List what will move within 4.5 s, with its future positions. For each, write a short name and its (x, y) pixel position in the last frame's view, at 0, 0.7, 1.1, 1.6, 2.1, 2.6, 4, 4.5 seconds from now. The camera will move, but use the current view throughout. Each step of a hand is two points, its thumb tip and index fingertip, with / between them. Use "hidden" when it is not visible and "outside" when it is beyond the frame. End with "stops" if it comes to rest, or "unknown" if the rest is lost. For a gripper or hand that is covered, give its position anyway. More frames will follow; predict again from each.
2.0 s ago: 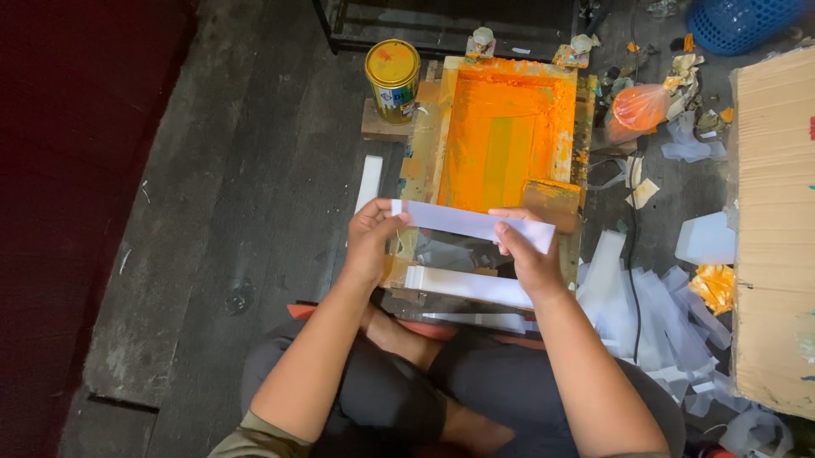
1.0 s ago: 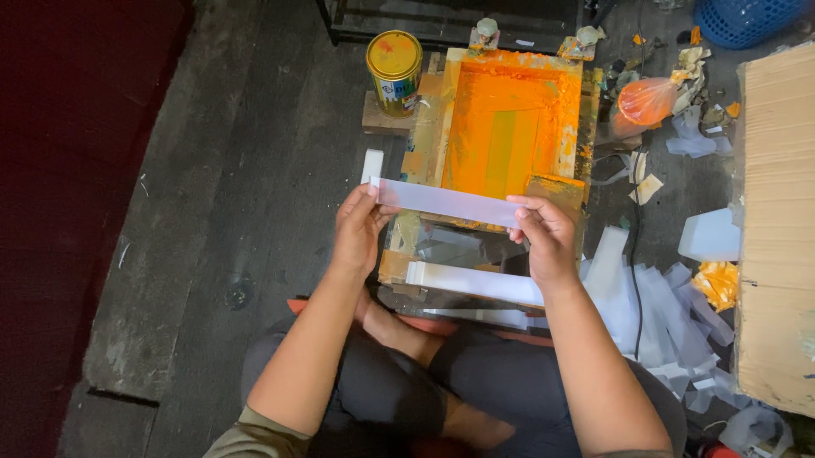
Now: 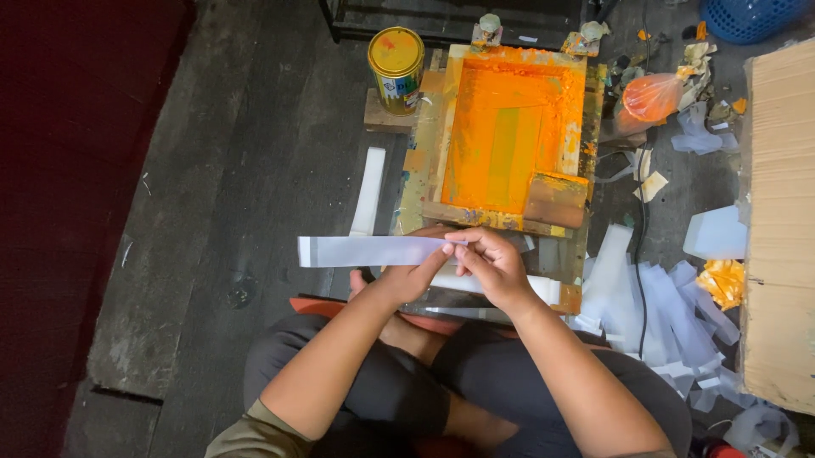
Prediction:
translucent white strip: (382, 251) (448, 225) (476, 216) (476, 202) (481, 197) (481, 196) (513, 223) (517, 234)
left hand: (450, 247)/(467, 244) (424, 235)/(434, 227) (418, 219)/(424, 251) (403, 204)/(420, 205) (403, 204)/(410, 192) (392, 202)/(411, 192) (439, 223)/(447, 205) (452, 253)/(465, 230)
right hand: (456, 249)/(446, 236) (523, 217)/(514, 204) (551, 210)/(547, 196) (558, 207)/(552, 195) (562, 205)/(557, 192) (562, 204)/(558, 197) (513, 224)/(502, 178) (488, 236)/(472, 191)

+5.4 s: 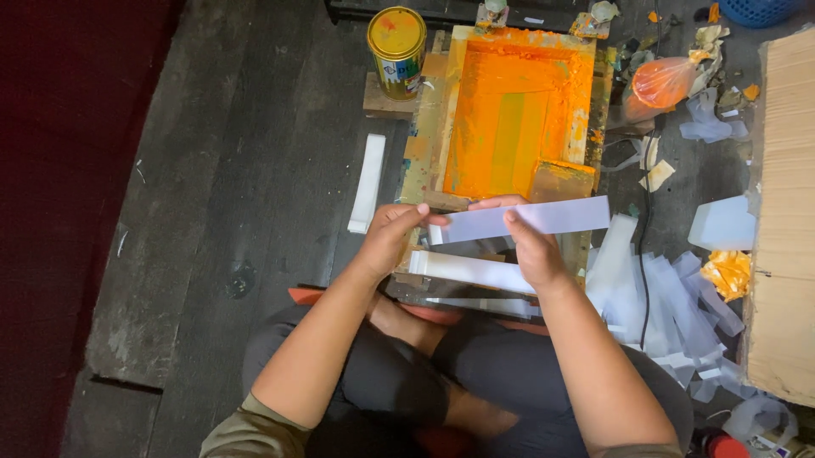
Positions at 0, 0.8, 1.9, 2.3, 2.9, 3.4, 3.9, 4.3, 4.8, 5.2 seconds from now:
translucent white strip: (517, 220) (461, 212) (452, 192) (455, 191) (456, 192) (429, 200) (415, 233) (423, 219) (452, 208) (468, 192)
left hand: (423, 204)/(440, 216) (377, 182)/(389, 208) (397, 181)/(380, 172) (389, 184)/(373, 167) (384, 177)/(381, 167) (420, 195)/(425, 171) (475, 233)/(481, 211) (449, 227)/(459, 213) (444, 216)/(458, 219) (409, 187)/(412, 189)
right hand: (510, 215)/(481, 203) (529, 204)/(502, 194) (516, 204)/(521, 183) (522, 202)/(533, 180) (524, 201)/(534, 182) (501, 212)/(508, 193) (461, 241)/(462, 220) (490, 226)/(494, 206) (532, 205)/(540, 185) (547, 198)/(553, 178)

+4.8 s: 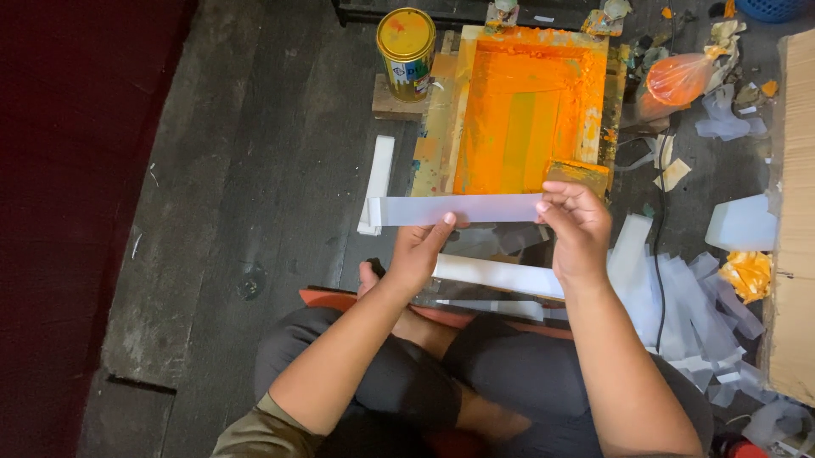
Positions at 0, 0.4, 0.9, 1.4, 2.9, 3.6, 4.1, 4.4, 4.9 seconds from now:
translucent white strip: (458, 209) (474, 192) (476, 187) (475, 189) (492, 192) (536, 235) (556, 250) (554, 244) (537, 242)
left hand: (450, 217)/(464, 219) (414, 187)/(418, 190) (402, 184)/(402, 179) (400, 188)/(402, 181) (419, 199)/(413, 185) (455, 232)/(461, 213) (466, 259)/(477, 232) (463, 259)/(472, 233) (455, 235)/(460, 221)
right hand: (539, 204)/(548, 184) (554, 198)/(561, 177) (553, 195)/(557, 175) (556, 193)/(558, 188) (553, 206)/(556, 174) (491, 236)/(482, 207) (480, 241)/(472, 217) stops

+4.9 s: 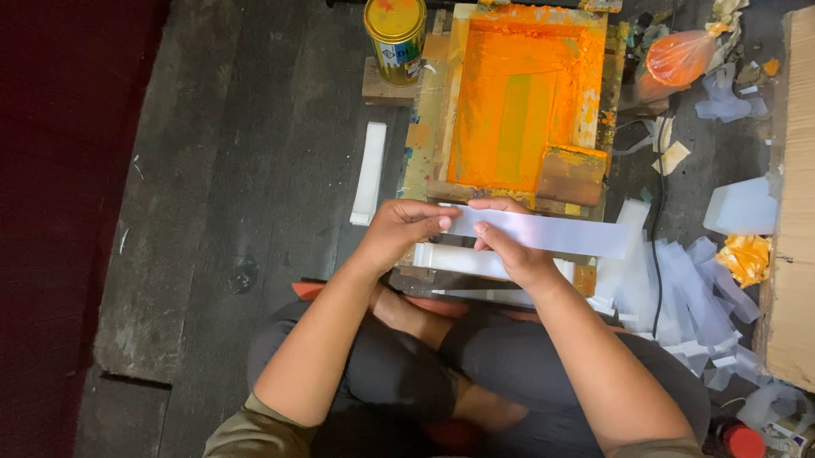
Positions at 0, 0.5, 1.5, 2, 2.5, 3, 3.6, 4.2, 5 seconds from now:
translucent white strip: (532, 230) (508, 225) (441, 198) (434, 193) (441, 186) (446, 187) (418, 207) (399, 234) (400, 237)
left hand: (448, 224)/(453, 210) (434, 201)/(430, 195) (377, 168)/(373, 173) (370, 166)/(366, 171) (378, 173)/(371, 167) (358, 183)/(364, 138) (414, 205)/(432, 167) (459, 227)/(465, 243) (451, 228)/(468, 238)
right hand: (480, 227)/(472, 205) (480, 224)/(477, 200) (491, 216)/(488, 192) (506, 207)/(491, 184) (518, 197)/(502, 178) (529, 190)/(518, 172) (500, 205)/(487, 187) (462, 244)/(450, 216) (465, 247)/(456, 213)

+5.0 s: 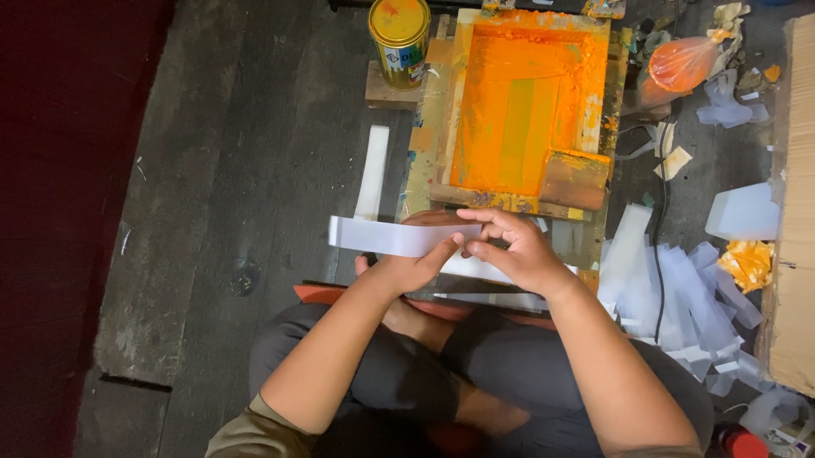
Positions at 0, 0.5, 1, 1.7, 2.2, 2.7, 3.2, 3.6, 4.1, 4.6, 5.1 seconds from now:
translucent white strip: (404, 239) (423, 242) (421, 241) (440, 231) (462, 221) (477, 215) (492, 207) (507, 198) (499, 171) (425, 179) (357, 143)
left hand: (455, 230)/(472, 241) (457, 225)/(467, 243) (453, 222)/(471, 236) (452, 224)/(467, 237) (452, 222)/(464, 229) (449, 222)/(463, 227) (448, 221)/(461, 231) (448, 221)/(453, 241) (425, 190)/(433, 186) (331, 186)/(328, 175) (316, 203)/(325, 196)
right hand: (469, 249)/(460, 216) (494, 234)/(481, 207) (497, 233)/(488, 227) (508, 217)/(505, 219) (521, 203)/(518, 207) (531, 199)/(531, 202) (548, 194)/(547, 196) (564, 186)/(563, 188) (569, 177)/(571, 176) (513, 188)/(519, 185) (397, 94)/(396, 84)

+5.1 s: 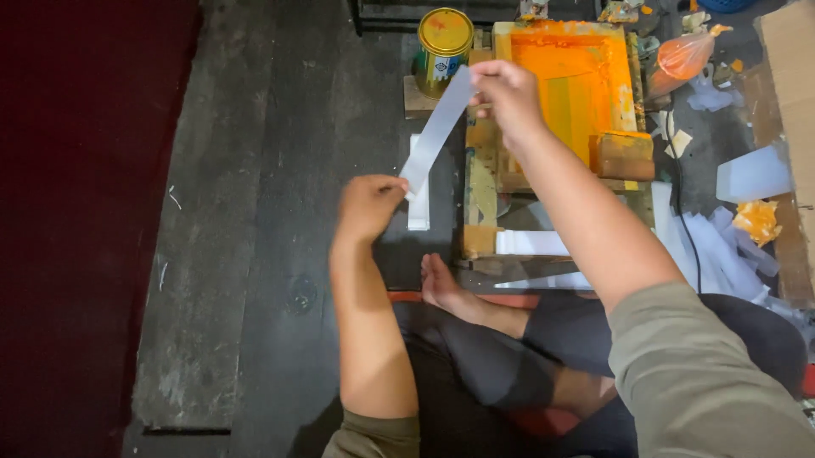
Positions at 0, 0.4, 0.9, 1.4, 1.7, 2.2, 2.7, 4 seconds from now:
translucent white strip: (437, 130) (416, 155) (420, 162) hidden hidden hidden hidden hidden
stack of white strips: (419, 197) (419, 197) (419, 197) (419, 179) (415, 178) (427, 191) (412, 180) (412, 180)
left hand: (399, 192)/(402, 186) (430, 197)/(422, 201) (444, 203)/(424, 214) (443, 199)/(418, 203) (433, 184)/(402, 185) (426, 183)/(397, 174) (526, 232)/(521, 194) (518, 254)/(522, 226)
right hand: (478, 79)/(472, 72) (428, 119)/(420, 116) (430, 121)/(434, 127) (421, 133)/(433, 137) (429, 153)/(418, 134) (589, 212)/(580, 187) (645, 225)/(648, 198) (578, 257)/(568, 232)

